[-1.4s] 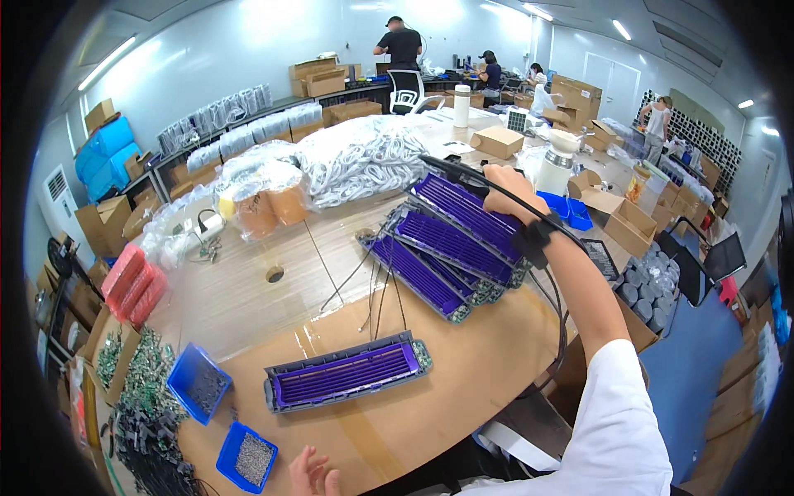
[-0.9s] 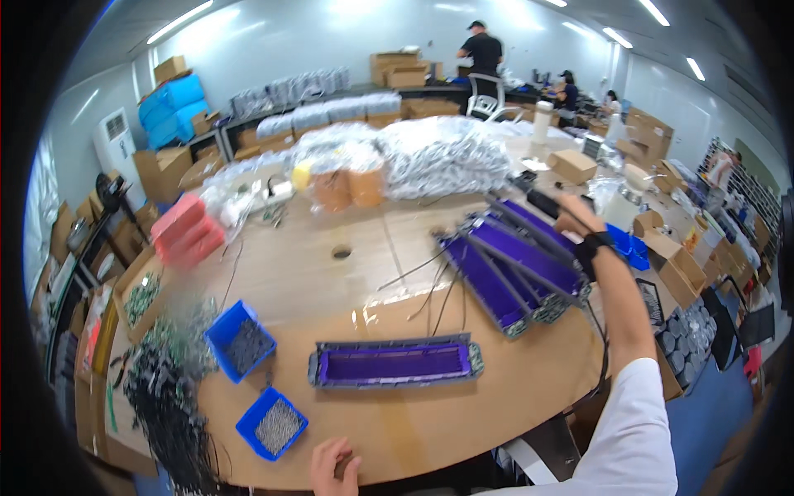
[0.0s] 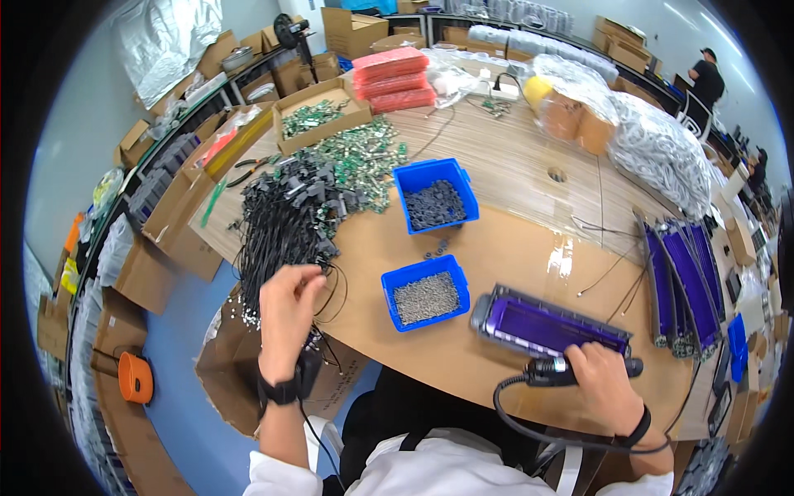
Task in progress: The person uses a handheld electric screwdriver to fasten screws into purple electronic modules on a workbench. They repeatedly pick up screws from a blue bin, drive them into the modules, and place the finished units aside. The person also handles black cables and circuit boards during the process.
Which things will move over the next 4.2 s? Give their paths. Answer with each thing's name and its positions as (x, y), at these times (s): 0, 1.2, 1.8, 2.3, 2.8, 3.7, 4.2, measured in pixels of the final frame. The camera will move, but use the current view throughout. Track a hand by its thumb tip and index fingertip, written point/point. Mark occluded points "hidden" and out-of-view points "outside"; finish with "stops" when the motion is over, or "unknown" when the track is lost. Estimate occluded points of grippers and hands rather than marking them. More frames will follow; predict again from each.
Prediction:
black electric screwdriver: (581, 370) (569, 393) (565, 368) (534, 304) (498, 312) (450, 298) hidden
purple module with gray frame: (550, 326) (550, 326) (550, 326) (550, 326) (550, 326) (509, 368) (522, 350)
black cable with gray end piece: hidden (236, 31) (425, 355) (502, 340) (466, 337) hidden hidden
left hand: (324, 280)/(320, 271) (223, 55)/(234, 44) (407, 353)/(410, 356) (483, 356)/(486, 348) (473, 351)/(474, 350) (437, 339)/(447, 315) (447, 330)/(444, 304)
right hand: (581, 374)/(578, 363) (566, 397)/(565, 388) (564, 391)/(578, 358) (523, 346)/(534, 300) (507, 327)/(509, 297) (470, 328)/(476, 303) (436, 297)/(444, 279)

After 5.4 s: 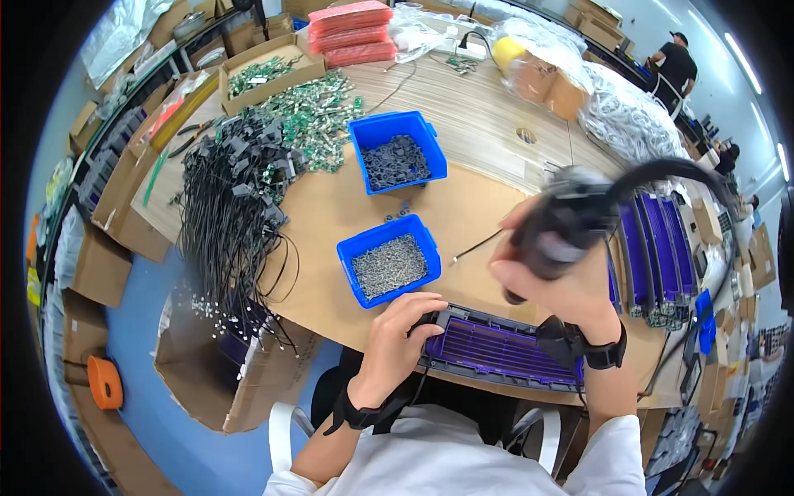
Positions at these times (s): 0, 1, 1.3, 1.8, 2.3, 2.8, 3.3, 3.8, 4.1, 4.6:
black electric screwdriver: (558, 229) (525, 230) (545, 231) (545, 232) (575, 244) (573, 292) (567, 290) (547, 276) (546, 276) (522, 230)
left hand: (437, 327)/(441, 304) (436, 327)/(441, 300) (437, 329)/(435, 286) (439, 330)/(436, 283) (437, 330)/(442, 295) (438, 326)/(439, 301) stops
right hand: (490, 269)/(502, 226) (465, 229)/(493, 194) (493, 224)/(525, 186) (492, 227)/(520, 188) (506, 251)/(539, 206) (488, 304)/(528, 263) (480, 304)/(511, 266) (473, 318)/(486, 281) (470, 313)/(488, 269) (460, 231)/(487, 198)

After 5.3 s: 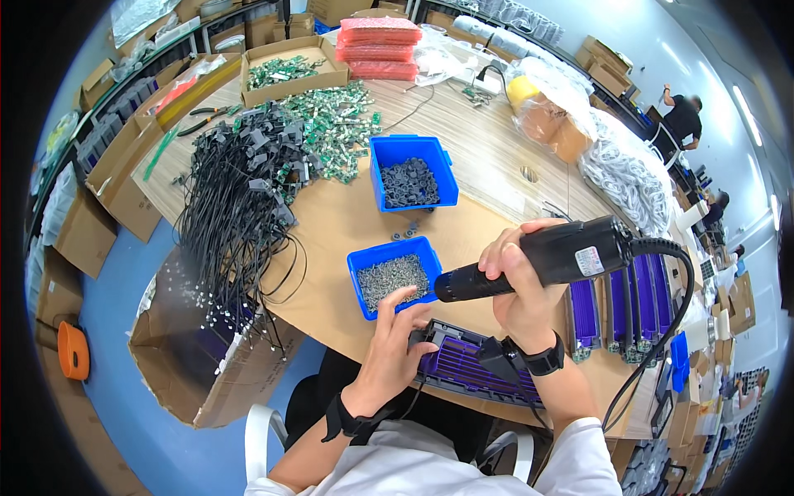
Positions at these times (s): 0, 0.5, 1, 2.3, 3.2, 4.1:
black electric screwdriver: (542, 260) (551, 262) (548, 266) (568, 274) (530, 290) (507, 279)
right hand: (501, 251)/(527, 222) (510, 252)/(538, 223) (506, 258)/(533, 227) (497, 279)/(524, 242) (444, 312)/(464, 280) (445, 314)/(466, 271)

